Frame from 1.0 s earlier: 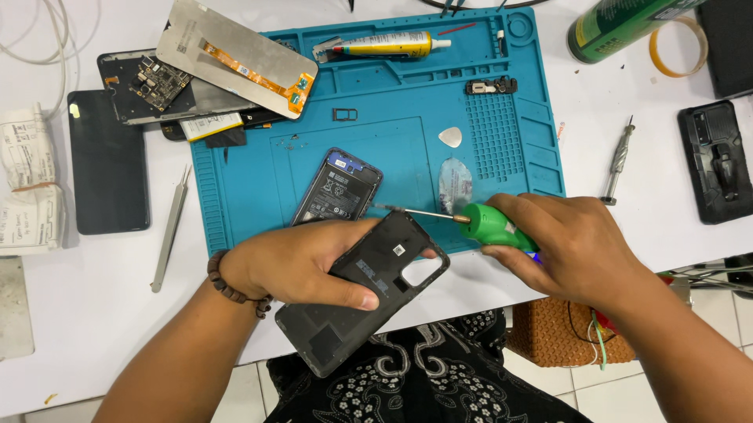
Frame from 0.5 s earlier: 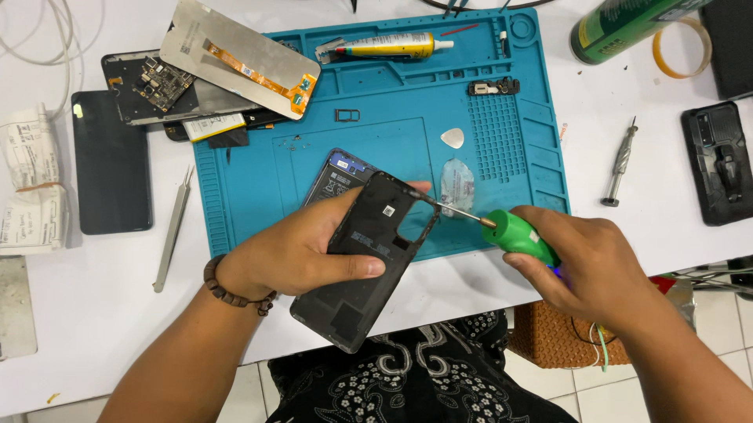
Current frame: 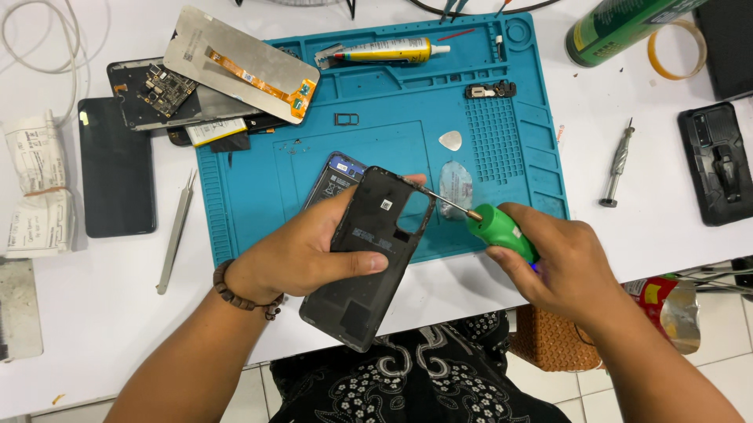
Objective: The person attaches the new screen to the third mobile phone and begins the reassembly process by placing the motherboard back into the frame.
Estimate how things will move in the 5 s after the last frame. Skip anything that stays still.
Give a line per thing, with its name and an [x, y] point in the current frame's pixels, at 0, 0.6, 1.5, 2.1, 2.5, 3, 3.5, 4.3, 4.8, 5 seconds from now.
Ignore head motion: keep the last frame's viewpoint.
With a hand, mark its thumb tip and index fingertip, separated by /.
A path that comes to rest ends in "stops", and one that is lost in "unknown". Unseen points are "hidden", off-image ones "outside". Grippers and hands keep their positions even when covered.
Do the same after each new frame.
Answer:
black phone back cover: [367, 257] [415, 170] stops
green electric glue remover tool: [499, 230] [528, 235] [455, 346] [471, 348] [477, 349] [474, 350] [467, 347] [455, 345] [450, 351] [450, 350]
left hand: [386, 260]/[415, 182] [425, 171]/[400, 129] [460, 280]/[458, 308] [485, 289]/[479, 318] [490, 294]/[483, 321] [487, 296]/[480, 326] [478, 289]/[475, 323] [467, 285]/[461, 317] [459, 291]/[455, 323] [462, 293]/[460, 329]
right hand: [492, 251]/[501, 212] [543, 252]/[498, 207] [501, 282]/[481, 264] [497, 261]/[493, 264] [507, 254]/[501, 258] [503, 249]/[496, 252] [492, 249]/[473, 251] [479, 238]/[474, 242] [471, 240]/[465, 242] [469, 250]/[458, 252]

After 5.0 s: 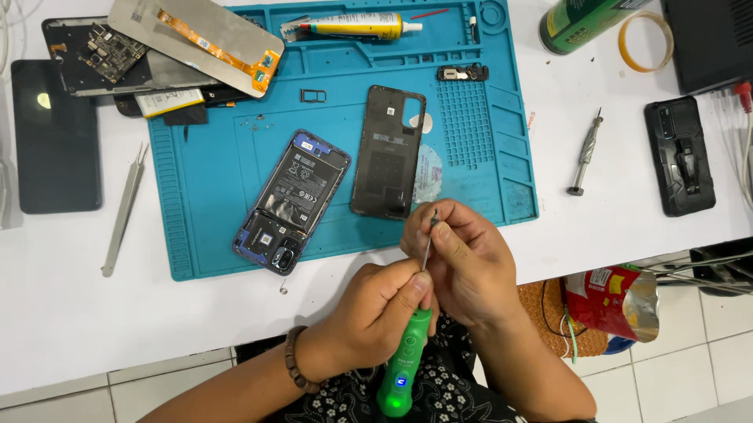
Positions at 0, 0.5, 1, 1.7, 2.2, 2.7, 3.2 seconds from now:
green electric glue remover tool: [413, 337] [415, 336] [404, 339] [408, 348] [410, 348] [414, 358] [426, 343]
left hand: [427, 278]/[425, 316] [434, 275]/[425, 312] [425, 277]/[422, 324] [422, 291]/[416, 326] [429, 289]/[419, 327] [421, 293]/[423, 332] [443, 285]/[445, 329]
right hand: [434, 234]/[424, 237] [444, 231]/[441, 237] [433, 227]/[430, 235] [430, 258]/[418, 264] [438, 239]/[430, 247] [587, 153]/[589, 174] [581, 162]/[617, 119]

